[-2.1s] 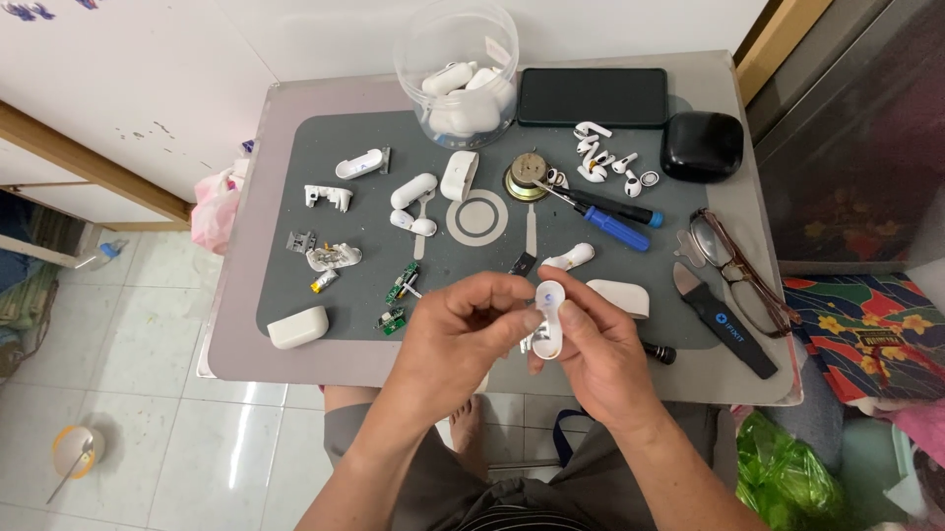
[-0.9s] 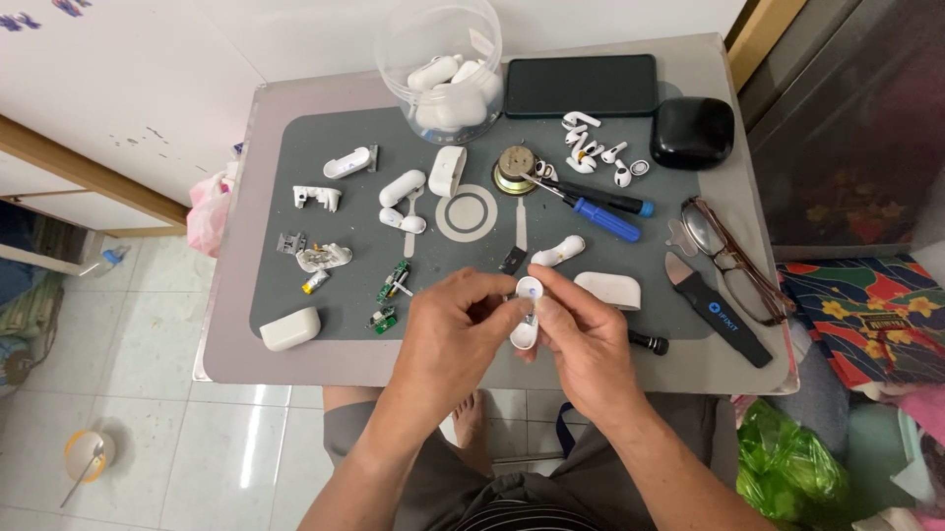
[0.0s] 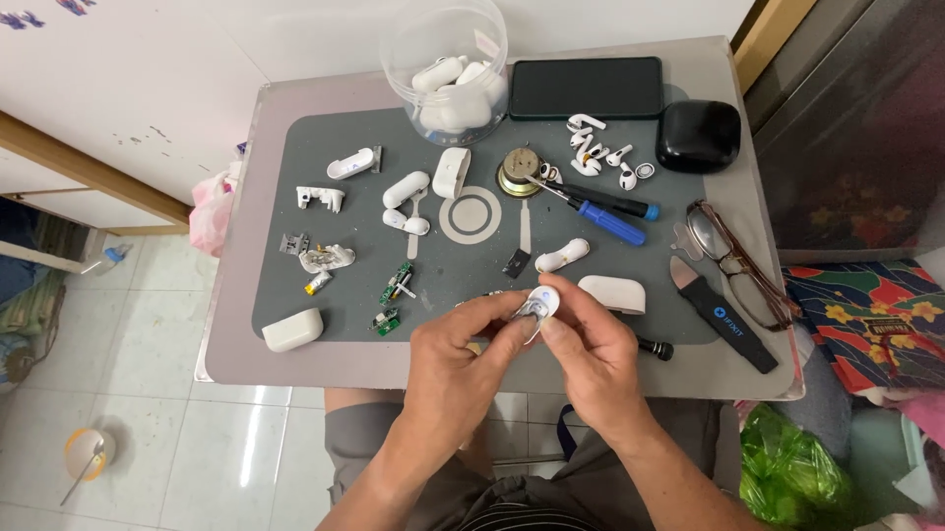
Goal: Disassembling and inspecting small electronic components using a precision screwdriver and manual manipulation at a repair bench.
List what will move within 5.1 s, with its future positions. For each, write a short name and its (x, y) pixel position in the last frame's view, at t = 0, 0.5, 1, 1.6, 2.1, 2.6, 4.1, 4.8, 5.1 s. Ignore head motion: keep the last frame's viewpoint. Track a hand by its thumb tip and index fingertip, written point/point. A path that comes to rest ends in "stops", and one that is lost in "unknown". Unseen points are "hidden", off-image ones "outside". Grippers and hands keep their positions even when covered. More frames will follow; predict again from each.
white earbud case lid: (537, 310) (539, 310) (551, 317) (678, 312) (652, 310) (557, 317) (535, 328) (529, 320) (534, 326)
white inner lid liner: (563, 255) (563, 255) (563, 255) (571, 254) (580, 252) (527, 317) (537, 323) (529, 317) (537, 322)
left hand: (532, 323)/(539, 301) (527, 317)/(531, 299) (540, 326)/(543, 307) (547, 256)/(560, 259) (568, 265)/(582, 235) (506, 283)/(541, 286) (549, 312)/(554, 295) (554, 327)/(555, 321) (542, 300)/(549, 310)
right hand: (548, 323)/(543, 279) (547, 326)/(547, 283) (556, 333)/(562, 288) (701, 322)/(707, 277) (677, 318)/(674, 272) (577, 318)/(562, 278) (535, 338)/(527, 287) (516, 343)/(518, 368) (521, 336)/(532, 385)

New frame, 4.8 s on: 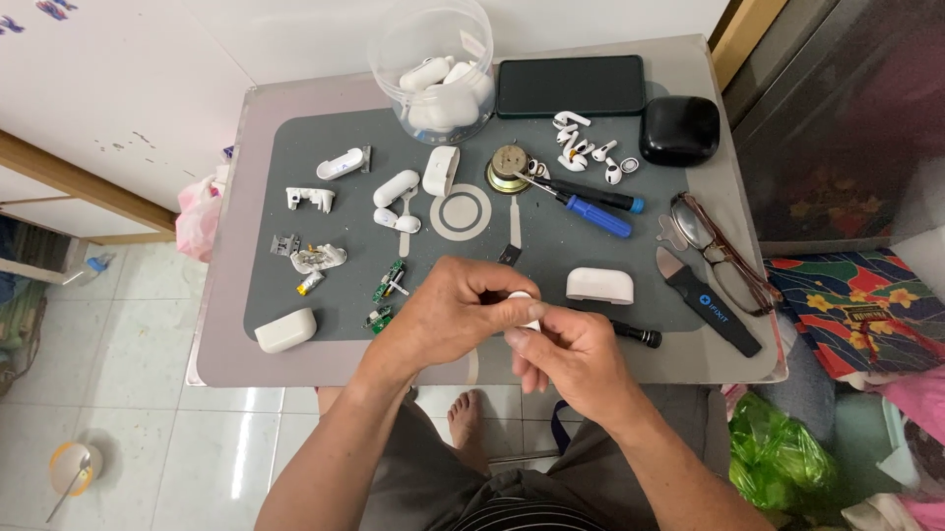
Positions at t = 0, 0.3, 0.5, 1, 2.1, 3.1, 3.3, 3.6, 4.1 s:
white earbud case lid: (524, 311) (529, 317) (532, 327) (560, 290) (498, 291) (515, 304) (517, 298) (502, 305) (494, 300)
white inner lid liner: (524, 308) (532, 313) (537, 324) (563, 285) hidden hidden hidden hidden hidden
left hand: (549, 317)/(550, 311) (537, 290)/(543, 301) (554, 288)/(560, 293) (460, 285)/(458, 251) (468, 301)/(456, 275) (472, 305)/(456, 270) (447, 292)/(449, 259) (460, 301)/(455, 258) (460, 306)/(452, 259)
right hand: (512, 335)/(514, 360) (517, 327)/(529, 375) (525, 320)/(524, 362) (552, 305)/(533, 302) (508, 307)/(513, 284) (515, 307)/(520, 269) (519, 304)/(522, 269) (505, 314)/(511, 273) (491, 311)/(507, 267)

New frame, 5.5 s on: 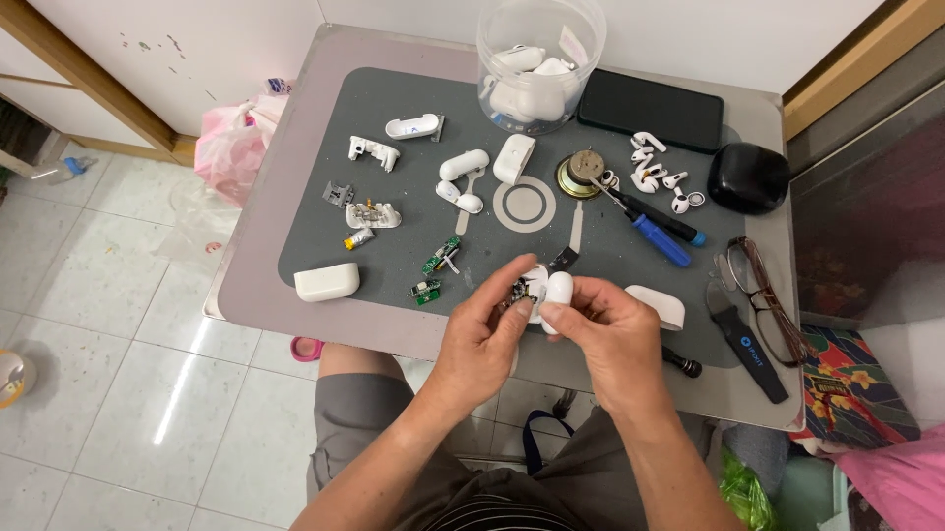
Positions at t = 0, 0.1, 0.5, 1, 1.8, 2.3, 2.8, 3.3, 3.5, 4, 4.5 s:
white earbud case lid: (557, 299) (556, 300) (557, 307) (533, 322) (533, 287) (515, 282) (516, 270) (530, 282) stops
white case inner frame with circuit board: (527, 291) (526, 291) (528, 294) (526, 293) (571, 244) (569, 247) (539, 284) (554, 284) (554, 282) (556, 283) (557, 289)
left hand: (522, 308)/(528, 263) (524, 304)/(533, 258) (537, 322)/(532, 261) (527, 311)/(551, 273) (541, 296)/(533, 271) (537, 293)/(529, 281) (537, 268)/(531, 254) (543, 282)/(537, 263) (547, 281)/(539, 270) (543, 288)/(536, 267) (543, 292)/(538, 270)
right hand: (538, 307)/(554, 283) (538, 310)/(551, 293) (546, 308)/(551, 299) (541, 308)/(544, 274) (553, 296)/(552, 297) (552, 262)/(582, 224) (531, 317)/(549, 260) (544, 307)/(555, 266) (547, 307)/(554, 270) (547, 307)/(553, 279) (552, 307)/(556, 284)

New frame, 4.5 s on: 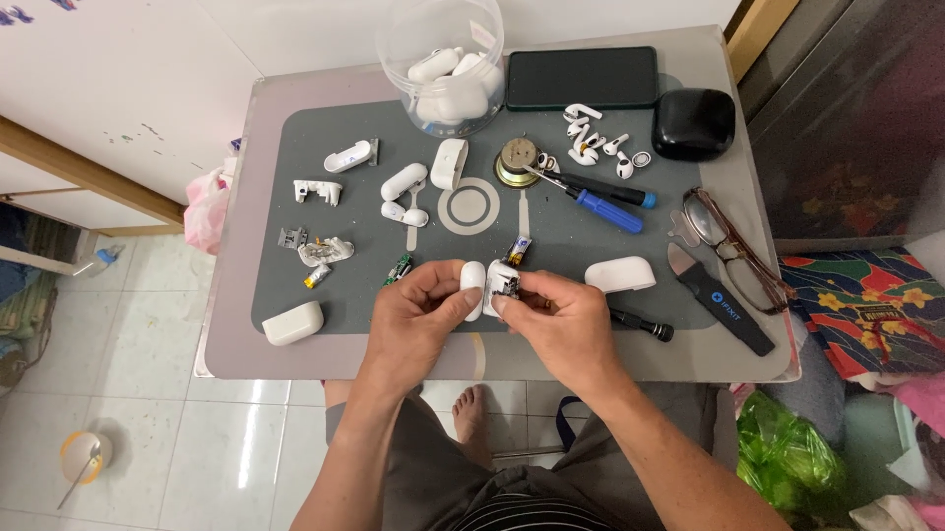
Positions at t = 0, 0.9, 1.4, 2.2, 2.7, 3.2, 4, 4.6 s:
white earbud case lid: (472, 289) (475, 286) (475, 282) (489, 283) (472, 290) (482, 322) (448, 311) (444, 304)
white case inner frame with circuit board: (502, 286) (504, 290) (504, 287) (508, 289) (493, 292) (502, 338) (439, 308) (455, 307)
small gray metal hinge piece: hidden hidden hidden hidden hidden hidden (496, 332) (505, 312)
left hand: (482, 293)/(477, 272) (480, 297)/(470, 254) (485, 295)/(468, 255) (485, 287)/(481, 259) (476, 317)/(462, 268) (484, 356)/(480, 300) (417, 316)/(447, 279) (429, 325)/(443, 278)
right hand: (499, 305)/(500, 281) (505, 309)/(499, 291) (504, 307)/(502, 287) (507, 301)/(503, 279) (495, 311)/(491, 281) (512, 355)/(522, 312) (491, 342)/(501, 317) (499, 331)/(487, 311)

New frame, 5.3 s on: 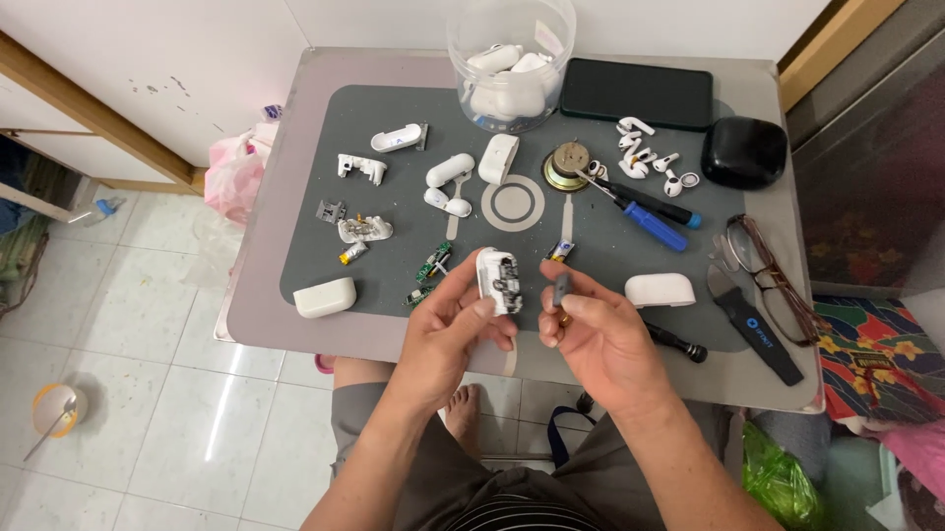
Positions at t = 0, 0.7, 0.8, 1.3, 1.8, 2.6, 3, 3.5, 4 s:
white earbud case lid: (487, 280) (500, 308) (518, 325) (603, 294) (593, 287) (591, 301) (593, 299) (588, 301) (583, 304)
white case inner frame with circuit board: (503, 282) (496, 299) (516, 320) (626, 284) (618, 288) (611, 299) (609, 295) (602, 296) (596, 298)
small yellow and silver battery: (561, 251) (561, 251) (561, 251) (561, 251) (535, 253) (520, 265) (512, 271) stops
small gray metal hinge piece: (560, 291) (539, 298) (539, 298) (539, 298) (539, 298) (539, 298) (538, 297) (555, 290) (555, 294)
left hand: (488, 305)/(485, 254) (471, 297)/(507, 275) (499, 298)/(529, 304) (564, 258)/(547, 262) (529, 259)/(528, 233) (529, 298)/(551, 290) (530, 311)/(545, 285) (544, 296)/(556, 272) (552, 302)/(558, 282)
right hand: (565, 305)/(544, 267) (522, 334)/(543, 264) (531, 343)/(534, 301) (630, 299)/(611, 282) (601, 305)/(609, 270) (585, 327)/(618, 264) (586, 316)/(613, 265) (584, 318)/(610, 267) (581, 314)/(604, 266)

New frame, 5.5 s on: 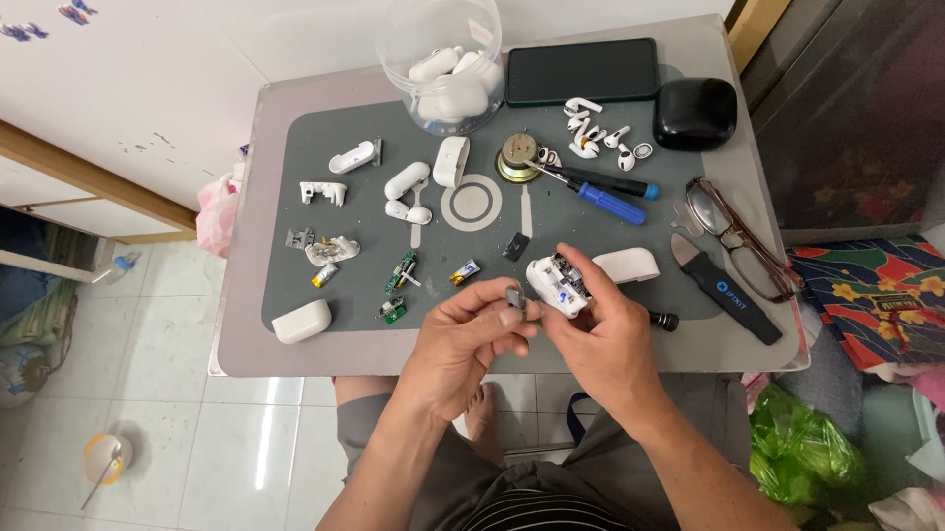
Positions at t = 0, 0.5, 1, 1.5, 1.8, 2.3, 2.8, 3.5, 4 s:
white earbud case lid: (546, 291) (539, 294) (541, 308) (547, 312) (548, 316) (546, 311) (543, 312) (539, 306) (546, 313)
white case inner frame with circuit board: (561, 283) (552, 287) (547, 295) (552, 297) (551, 300) (550, 297) stops
small gray metal hinge piece: (515, 299) (512, 302) (537, 297) (545, 301) (550, 302) (546, 301) (540, 301) hidden hidden
left hand: (515, 314)/(520, 288) (504, 292)/(508, 290) (524, 296)/(526, 291) (532, 295)/(530, 285) (543, 291)/(537, 281) (549, 318)/(534, 289) (535, 306)/(537, 300) (520, 321)/(519, 294) (533, 322)/(526, 303)
right hand: (547, 309)/(565, 254) (535, 313)/(552, 253) (541, 321)/(544, 259) (539, 330)/(540, 265) (535, 332)/(536, 267) (545, 324)/(543, 264) (534, 327)/(541, 266) (531, 319)/(544, 280) (538, 320)/(536, 284)

